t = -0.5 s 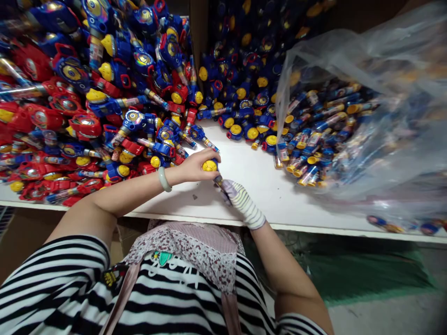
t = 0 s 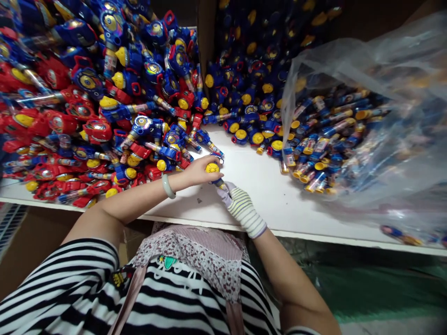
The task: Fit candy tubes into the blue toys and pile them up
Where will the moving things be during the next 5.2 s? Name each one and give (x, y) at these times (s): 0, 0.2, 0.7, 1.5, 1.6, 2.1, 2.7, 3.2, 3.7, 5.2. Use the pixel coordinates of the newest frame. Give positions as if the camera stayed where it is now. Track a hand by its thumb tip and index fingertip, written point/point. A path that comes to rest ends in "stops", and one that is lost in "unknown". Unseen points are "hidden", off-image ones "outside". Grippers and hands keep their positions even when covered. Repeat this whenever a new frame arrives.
blue toy with yellow cap: (212, 169) (212, 163) (193, 122) stops
candy tube: (223, 188) (223, 188) (204, 134) hidden hidden hidden hidden hidden hidden hidden
blue toy with yellow cap: hidden hidden hidden hidden (264, 132) (222, 147) (217, 159) (217, 159) (217, 161) (211, 145)
candy tube: hidden hidden hidden hidden hidden (287, 155) (249, 170) (239, 178) (233, 181) (201, 160)
candy tube: hidden hidden hidden hidden hidden hidden hidden (273, 175) (273, 175) (304, 184)
left hand: (222, 175)/(221, 169) (221, 166)/(222, 158) (213, 169)/(221, 169) (266, 141)/(278, 120) (268, 144)/(274, 128) (237, 150)/(233, 139) (229, 160)/(225, 151) (229, 163)/(225, 154) (227, 171)/(227, 156) unknown
right hand: (218, 189)/(218, 193) (224, 176)/(217, 187) (202, 136)/(205, 127) (303, 151)/(313, 141) (296, 147)/(310, 140) (284, 152)/(285, 143) (247, 172)/(258, 170) (235, 179)/(236, 174) (228, 180)/(228, 183) (313, 182)/(307, 178)

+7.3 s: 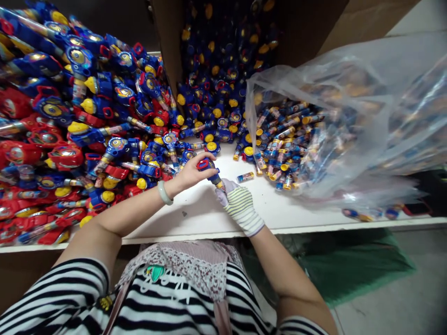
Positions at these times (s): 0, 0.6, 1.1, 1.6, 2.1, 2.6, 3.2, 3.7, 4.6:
blue toy with red trim: (207, 168) (203, 173) (43, 11) hidden hidden hidden hidden hidden hidden
blue toy with yellow cap: (212, 148) (212, 148) (212, 148) (218, 148) (207, 176) (206, 170) (200, 171) (60, 14) hidden
candy tube: (245, 177) (245, 177) (244, 178) (239, 181) (238, 181) (229, 186) (217, 194) (10, 7) hidden
left hand: (218, 169)/(215, 161) (213, 176)/(209, 165) (78, 26)/outside (220, 164)/(224, 154) (209, 168)/(208, 168) (214, 169)/(211, 167) (210, 173)/(209, 166) (122, 41)/(95, 17) (228, 164)/(228, 154)
right hand: (218, 187)/(219, 181) (214, 186)/(209, 197) (247, 181)/(245, 174) (239, 184)/(238, 178) (234, 184)/(239, 178) (221, 187)/(221, 181) (213, 186)/(210, 196) (235, 179)/(231, 173) (260, 158)/(266, 149)

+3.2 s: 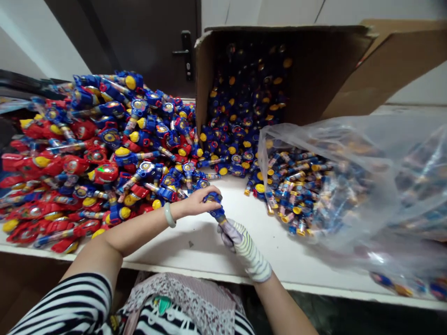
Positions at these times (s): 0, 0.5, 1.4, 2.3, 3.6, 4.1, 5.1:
blue toy with yellow cap: (213, 203) (142, 91) hidden hidden hidden hidden hidden
candy tube: (227, 229) (117, 87) hidden hidden hidden hidden hidden
blue toy with yellow cap: hidden hidden (231, 196) (217, 203) (151, 92) hidden hidden
candy tube: hidden hidden hidden (235, 217) (173, 99) hidden hidden
blue toy with yellow cap: hidden hidden hidden hidden hidden (226, 164) (214, 205)
candy tube: hidden hidden hidden hidden (201, 215) (193, 214) (230, 219)
left hand: (222, 206)/(221, 200) (171, 102)/(158, 89) (238, 200)/(238, 189) (223, 197)/(220, 194) (159, 102)/(152, 91) (227, 171)/(227, 162) (214, 210)/(223, 206)
right hand: (223, 219)/(218, 230) (245, 216)/(240, 209) (269, 197)/(275, 189) (227, 217)/(230, 208) (215, 215)/(219, 202) (189, 220)/(194, 212) (224, 219)/(227, 217)

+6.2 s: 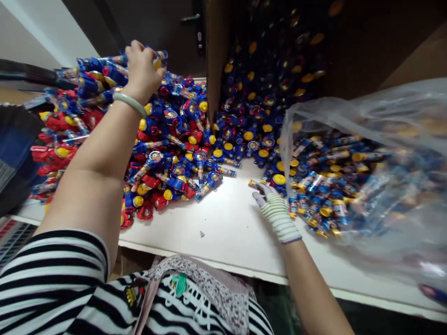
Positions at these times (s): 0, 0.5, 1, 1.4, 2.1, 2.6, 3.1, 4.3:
blue toy with yellow cap: hidden (249, 148) (249, 172) (234, 184) (228, 199) (230, 209) (227, 208) hidden
candy tube: (257, 186) (252, 194) (262, 203) (251, 204) (240, 221) (238, 231) (235, 231) hidden
left hand: (174, 74)/(166, 62) (246, 159)/(248, 149) (250, 178)/(251, 162) (240, 191)/(241, 180) (234, 204)/(236, 194) (231, 217)/(238, 205) (229, 214)/(236, 204) (232, 157)/(232, 150)
right hand: (255, 192)/(254, 183) (253, 197)/(253, 193) (257, 202)/(256, 198) (246, 206)/(247, 201) (234, 217)/(235, 213) (237, 221)/(228, 233) (239, 217)/(225, 229) (256, 201)/(255, 195)

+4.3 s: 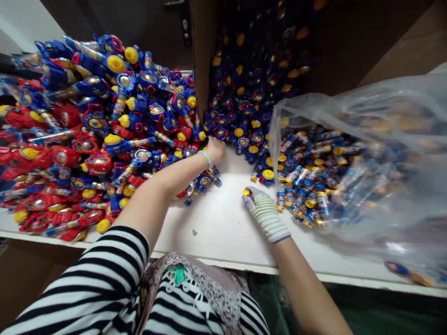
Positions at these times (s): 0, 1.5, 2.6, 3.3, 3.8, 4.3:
blue toy with yellow cap: (217, 142) (228, 196) (181, 136) (217, 188) (210, 178) (143, 50)
candy tube: (249, 195) (242, 216) (207, 157) (229, 207) (221, 201) hidden
left hand: (223, 152)/(223, 145) (235, 205)/(236, 194) (205, 157)/(202, 146) (221, 195)/(225, 186) (215, 187)/(218, 176) (162, 60)/(138, 31)
right hand: (247, 196)/(246, 190) (234, 213)/(235, 215) (231, 183)/(240, 164) (227, 194)/(221, 210) (219, 192)/(214, 204) (243, 202)/(238, 197)

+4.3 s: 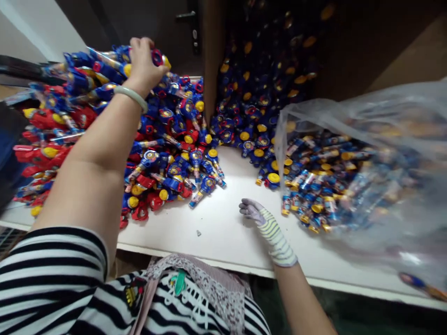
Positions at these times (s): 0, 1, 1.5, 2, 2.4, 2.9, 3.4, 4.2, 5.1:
blue toy with red trim: hidden (240, 189) (240, 186) (233, 182) (230, 189) (230, 199) (221, 199) (180, 103) hidden
candy tube: hidden hidden (286, 191) (254, 199) (246, 209) (242, 220) (235, 222) hidden hidden
blue toy with yellow cap: hidden (245, 206) (245, 206) (245, 206) (245, 206) (245, 206) (245, 206) (245, 206) (227, 196)
candy tube: hidden hidden hidden hidden (271, 211) (271, 211) (271, 211) (271, 211) (255, 214)
left hand: (173, 68)/(154, 42) (238, 198)/(242, 185) (245, 192)/(246, 184) (237, 182)/(234, 178) (237, 193)/(233, 188) (237, 208)/(237, 199) (228, 203)/(225, 196) (195, 121)/(189, 102) (227, 185)/(228, 186)
right hand: (249, 205)/(243, 200) (262, 204)/(261, 191) (287, 198)/(282, 189) (251, 205)/(250, 195) (241, 211)/(244, 203) (234, 218)/(233, 216) (226, 220)/(229, 219) (277, 215)/(273, 207) (257, 214)/(262, 201)

